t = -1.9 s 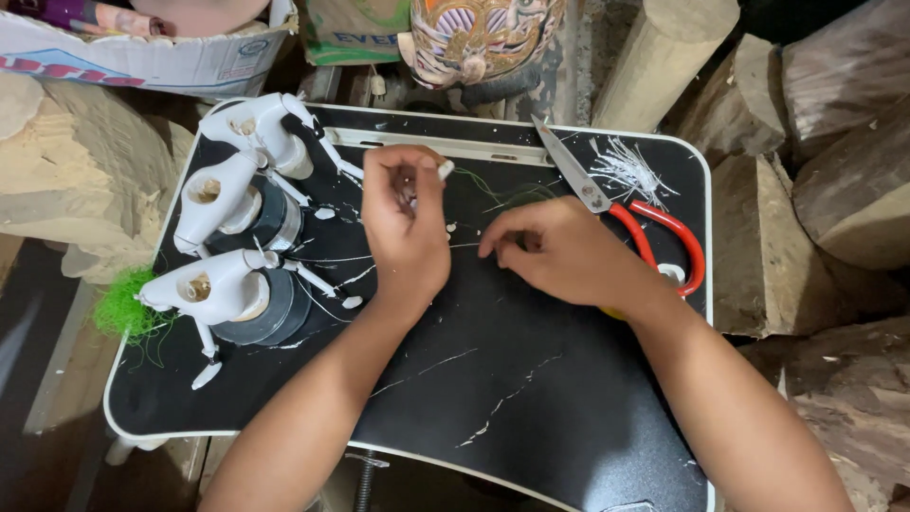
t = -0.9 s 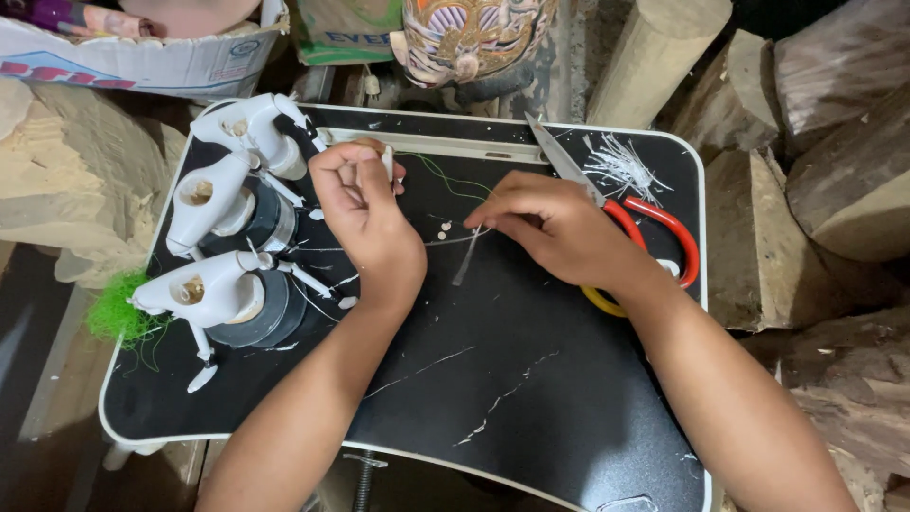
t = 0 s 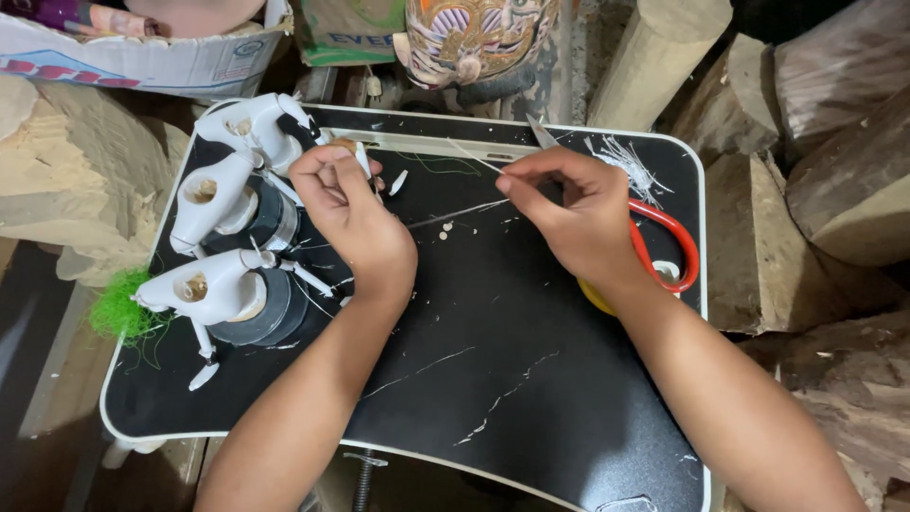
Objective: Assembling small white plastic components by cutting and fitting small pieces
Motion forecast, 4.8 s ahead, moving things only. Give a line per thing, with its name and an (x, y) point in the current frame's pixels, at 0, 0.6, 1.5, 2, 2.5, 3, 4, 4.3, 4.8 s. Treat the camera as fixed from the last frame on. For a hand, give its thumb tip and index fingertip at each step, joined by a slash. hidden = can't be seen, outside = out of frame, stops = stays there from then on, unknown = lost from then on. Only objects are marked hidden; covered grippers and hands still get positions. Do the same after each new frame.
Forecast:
small white jointed puppet arm: (363, 162) (359, 161) (390, 165) (418, 168) (438, 176) (441, 177) (359, 174) (354, 172) (349, 172)
thin white string: (483, 203) (488, 206) (489, 226) (490, 249) (486, 264) (483, 287) (473, 259) (467, 243) (472, 233)
thin green thread: (434, 165) (423, 160) (442, 172) (452, 177) (463, 189) (469, 199) (436, 199) stops
left hand: (341, 150)/(340, 153) (339, 151)/(338, 152) (368, 153)/(372, 153) (398, 154)/(402, 155) (422, 156)/(423, 161) (427, 159)/(428, 163) (319, 156)/(322, 156) (311, 160)/(313, 156) (305, 156)/(305, 154)
right hand: (498, 189)/(507, 175) (510, 181)/(521, 176) (491, 206)/(494, 170) (488, 237)/(473, 195) (488, 255)/(467, 219) (491, 282)/(473, 270) (489, 239)/(476, 237) (495, 228)/(482, 227) (501, 231)/(498, 217)

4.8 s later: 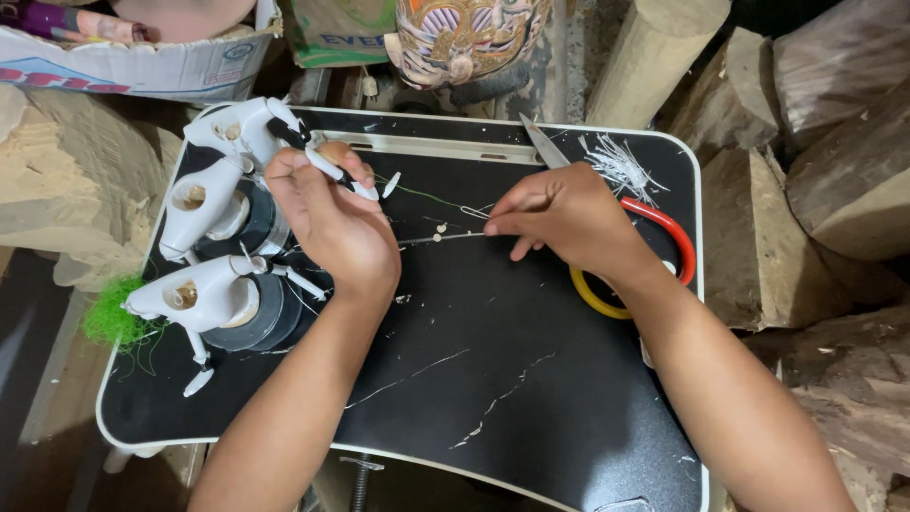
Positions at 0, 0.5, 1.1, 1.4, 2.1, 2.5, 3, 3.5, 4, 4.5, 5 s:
small white jointed puppet arm: (341, 175) (341, 173) (333, 171) (326, 169) (324, 168) (311, 163) (338, 165) (335, 171) (302, 169) stops
thin white string: (466, 233) (425, 264) (406, 274) (401, 266) (392, 290) (410, 277) (452, 232) (455, 214) (439, 207) (407, 253) (398, 249)
thin green thread: (427, 196) (399, 221) (392, 230) (382, 227) (370, 232) (379, 237) (405, 211) (401, 216) (386, 218) (369, 223) (360, 226)
left hand: (296, 160)/(296, 157) (297, 157)/(297, 157) (291, 157)/(290, 153) (286, 155)/(283, 152) (279, 152)/(278, 151) (270, 151)/(267, 150) (299, 145)/(295, 146) (286, 151)/(289, 148) (270, 151)/(267, 153) stops
right hand: (495, 231)/(492, 217) (461, 280)/(451, 260) (422, 302)/(411, 283) (430, 311)/(418, 297) (404, 335)/(398, 324) (440, 315)/(427, 313) (485, 238)/(471, 244) (493, 219)/(479, 215) (491, 192)/(479, 190) (448, 264)/(444, 261) (413, 263)/(416, 266)

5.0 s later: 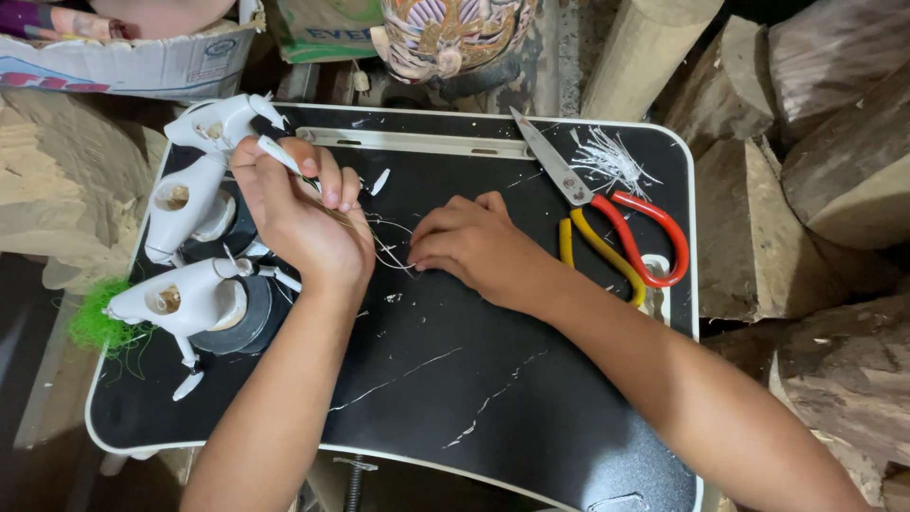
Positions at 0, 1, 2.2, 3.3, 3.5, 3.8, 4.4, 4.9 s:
scissors with red and yellow handles: (593, 202) (593, 202) (593, 202) (599, 205) (593, 204) (569, 202) (543, 192) (533, 179)
small white jointed puppet arm: (296, 169) (286, 169) (422, 213) (389, 190) (388, 189) (388, 188) stops
thin white string: (392, 247) (411, 197) (463, 213) (454, 202) (453, 199) (452, 198) (449, 197) (437, 187)
left hand: (263, 149)/(259, 148) (245, 142)/(246, 148) (445, 208)/(447, 210) (421, 196)/(422, 202) (416, 195)/(417, 199) (415, 195)/(413, 198) (411, 193)/(410, 200) (401, 178)/(400, 191)
right hand: (407, 261)/(411, 264) (462, 193)/(453, 195) (474, 203)/(463, 187) (607, 268)/(636, 204) (609, 257)/(632, 209) (583, 263)/(607, 166) (560, 240)/(560, 180) (549, 220)/(516, 194)

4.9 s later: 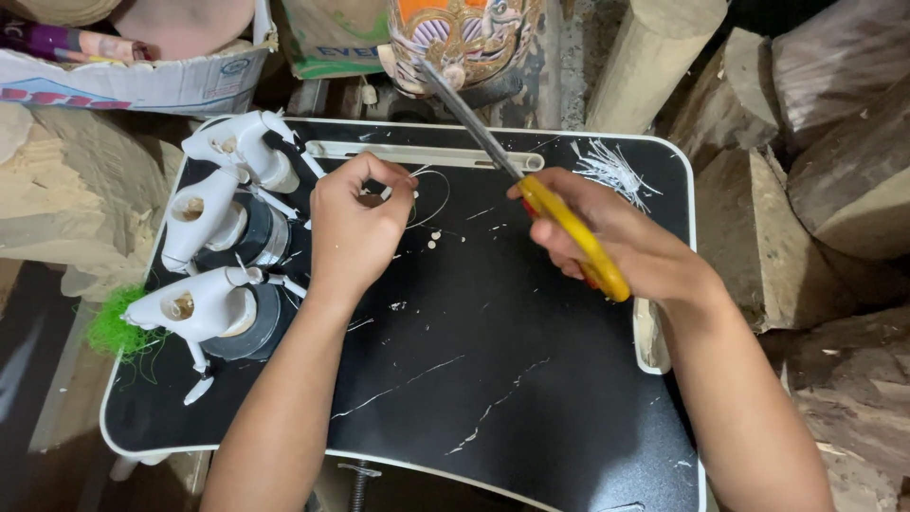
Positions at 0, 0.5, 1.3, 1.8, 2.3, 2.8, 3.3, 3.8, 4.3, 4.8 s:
scissors with red and yellow handles: (526, 186) (518, 171) (508, 173) (528, 154) (519, 213) (539, 237) (535, 243) (532, 231) (511, 216) (487, 227)
small white jointed puppet arm: (384, 192) (388, 196) (416, 215) (401, 204) (369, 183) (366, 180) (369, 181) (380, 184) (388, 194) (401, 217)
thin white string: (437, 195) (448, 200) (464, 211) (467, 197) (444, 200) (436, 200) (431, 202) (445, 213) (452, 209) (461, 195)
left hand: (402, 186)/(400, 199) (419, 203)/(418, 205) (443, 216)/(443, 220) (429, 206)/(432, 209) (383, 177)/(394, 179) (386, 166)/(391, 178) (388, 175)/(395, 181) (396, 183)/(403, 185) (411, 185)/(414, 187) (436, 201)/(433, 208)
right hand: (542, 226)/(513, 201) (487, 226)/(496, 170) (483, 209)/(492, 160) (495, 188)/(510, 149) (537, 192)/(513, 263) (583, 238)/(535, 271) (570, 239)/(524, 278) (560, 217)/(526, 269) (520, 262)/(519, 212) (496, 263)/(491, 210)

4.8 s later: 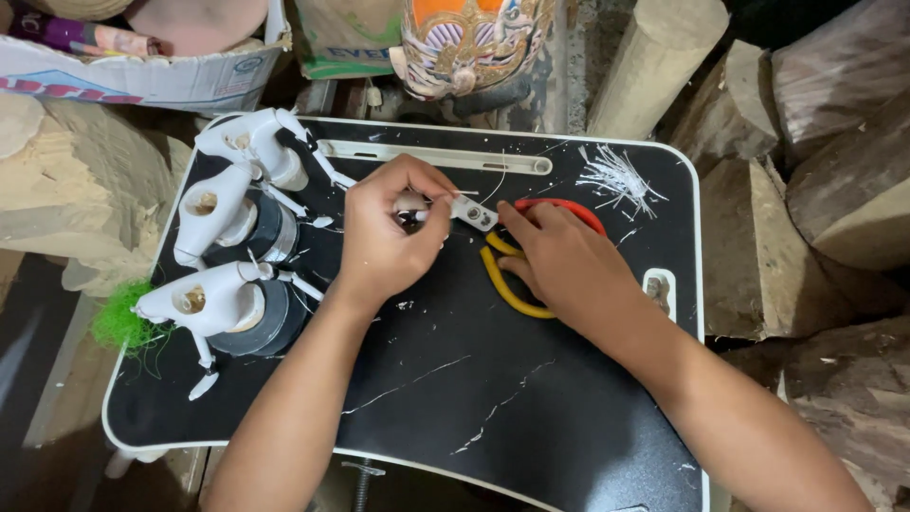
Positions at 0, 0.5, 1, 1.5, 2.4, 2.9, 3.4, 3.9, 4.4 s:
small white jointed puppet arm: (417, 213) (444, 227) (384, 200) (341, 184) (489, 233) (487, 242) (512, 239) (502, 240) (488, 248)
thin white string: (476, 193) (485, 202) (477, 179) (504, 164) (493, 192) (498, 187) (534, 206) (518, 197) (503, 201)
thin green thread: hidden hidden hidden (437, 179) (458, 187) (470, 192) (457, 204) (431, 214) (472, 201)
left hand: (451, 199)/(448, 206) (468, 212)/(467, 219) (412, 177)/(413, 180) (303, 155)/(308, 153) (477, 193)/(477, 196) (403, 162)/(410, 159) (369, 158)/(375, 160) (387, 171)/(401, 166) (417, 165)/(418, 167)
right hand: (506, 262)/(502, 210) (498, 226)/(492, 222) (529, 182)/(517, 189) (571, 149)/(557, 150) (487, 235)/(497, 229) (491, 224)/(499, 223) (509, 213)/(515, 218) (513, 214)/(514, 217) (503, 215)/(504, 217)

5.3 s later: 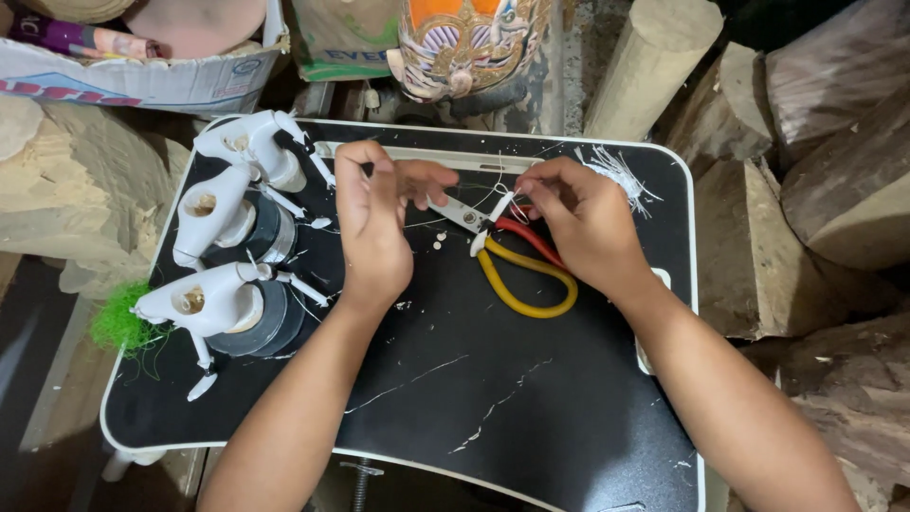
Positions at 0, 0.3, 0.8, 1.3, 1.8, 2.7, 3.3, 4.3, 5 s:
small white jointed puppet arm: (491, 223) (506, 213) (535, 202) (543, 172) (550, 172) (525, 247) (503, 248) (509, 256) (509, 261)
thin white string: (509, 195) (511, 183) (509, 185) (523, 177) (530, 171) (501, 204) (490, 202) (504, 201) (501, 213)
thin green thread: (469, 191) (465, 195) (458, 192) (471, 202) (474, 199) (461, 184) (437, 194) hidden hidden
left hand: (374, 160)/(388, 165) (378, 161)/(385, 159) (395, 176)/(405, 171) (424, 197)/(426, 196) (420, 194)/(422, 192) (378, 170)/(389, 170) (381, 171)/(388, 173) (446, 191)/(453, 195) (492, 210)/(489, 197)
right hand: (528, 191)/(520, 183) (545, 175)/(537, 169) (556, 165)/(546, 164) (584, 148)/(572, 150) (598, 136)/(589, 137) (538, 180)/(531, 176) (530, 197)/(526, 187) (487, 230)/(487, 169) (485, 211)/(488, 208)

